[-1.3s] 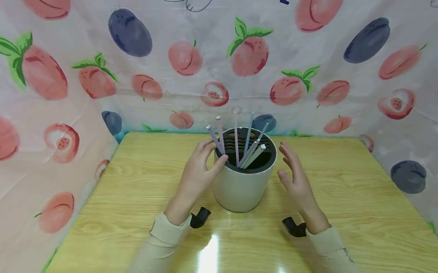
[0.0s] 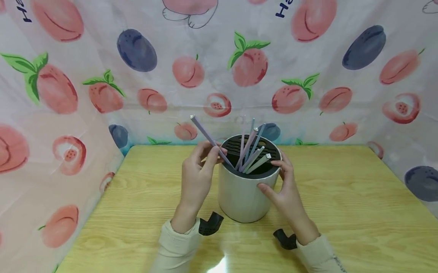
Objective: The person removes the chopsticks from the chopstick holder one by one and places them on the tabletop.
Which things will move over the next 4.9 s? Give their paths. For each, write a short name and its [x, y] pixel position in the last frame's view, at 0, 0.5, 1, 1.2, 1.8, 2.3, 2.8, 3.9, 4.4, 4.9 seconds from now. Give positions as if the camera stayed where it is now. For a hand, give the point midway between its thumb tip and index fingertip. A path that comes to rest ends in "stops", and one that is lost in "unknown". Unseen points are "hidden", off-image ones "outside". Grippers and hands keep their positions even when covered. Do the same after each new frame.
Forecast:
purple chopstick: [215, 146] [198, 143] [173, 142] [185, 147] [203, 174] [212, 194] [209, 196] [206, 193] stops
left hand: [222, 147] [201, 140] [174, 139] [187, 141] [205, 160] [212, 175] [212, 178] [225, 155] [251, 168] [246, 167]

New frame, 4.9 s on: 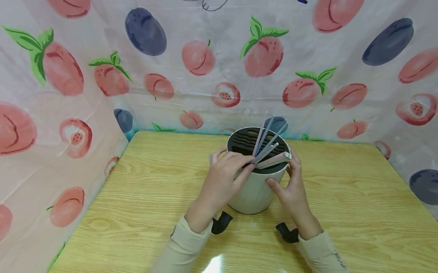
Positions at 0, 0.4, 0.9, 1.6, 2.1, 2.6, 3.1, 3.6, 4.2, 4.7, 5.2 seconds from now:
purple chopstick: [260, 157] [249, 151] [224, 146] [190, 139] [204, 157] [204, 175] [207, 187] stops
left hand: [256, 164] [250, 157] [227, 147] [189, 133] [206, 144] [207, 158] [208, 170] [209, 166] [218, 153] [225, 149] [229, 148]

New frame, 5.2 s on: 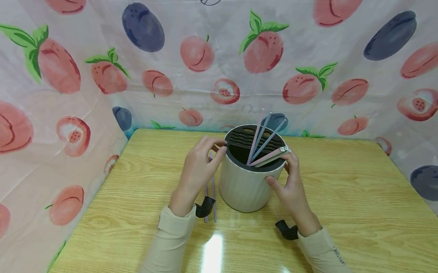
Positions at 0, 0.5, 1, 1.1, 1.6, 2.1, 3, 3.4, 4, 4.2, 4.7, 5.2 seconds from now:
pink chopstick: [265, 157] [265, 157] [261, 158] [259, 158] [250, 154] [239, 153] [201, 147] [188, 145] [209, 146] [213, 150] [214, 156] [212, 163]
left hand: [228, 146] [249, 154] [261, 164] [260, 164] [253, 159] [246, 155] [202, 140] [189, 136] [216, 139] [219, 141] [220, 144] [219, 149]

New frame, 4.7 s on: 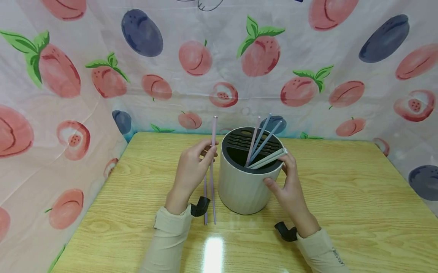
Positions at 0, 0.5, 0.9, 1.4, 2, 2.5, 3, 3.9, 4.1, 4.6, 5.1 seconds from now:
pink chopstick: [212, 158] [210, 165] [210, 168] [205, 179] [198, 190] [197, 193] [197, 197] [197, 197] [197, 197] hidden hidden
left hand: [219, 146] [218, 151] [219, 155] [211, 160] [205, 168] [205, 172] [209, 162] [222, 149] [222, 147] [225, 147] [237, 152]

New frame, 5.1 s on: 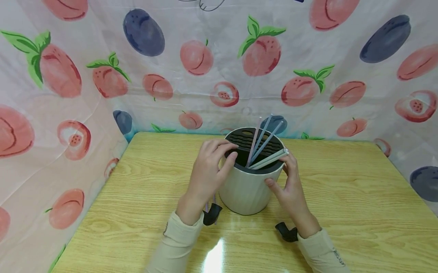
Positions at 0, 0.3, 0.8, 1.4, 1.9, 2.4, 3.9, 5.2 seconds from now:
green chopstick: [266, 160] [266, 160] [260, 159] [254, 157] [254, 156] [254, 156] [250, 155] [223, 148]
left hand: [238, 151] [250, 158] [253, 163] [250, 166] [250, 166] [250, 165] [248, 164] [230, 149]

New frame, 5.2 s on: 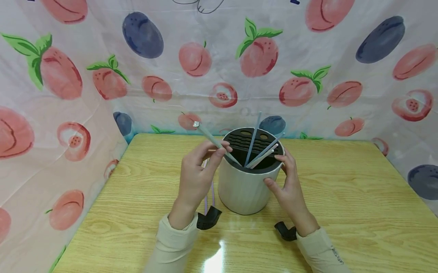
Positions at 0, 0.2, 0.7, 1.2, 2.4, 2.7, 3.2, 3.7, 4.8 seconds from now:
green chopstick: [221, 148] [213, 145] [187, 141] [179, 141] [196, 145] [197, 144] [171, 140] [177, 134] [189, 190]
left hand: [228, 149] [220, 145] [193, 139] [184, 139] [203, 143] [203, 143] [180, 137] [184, 135] [194, 174]

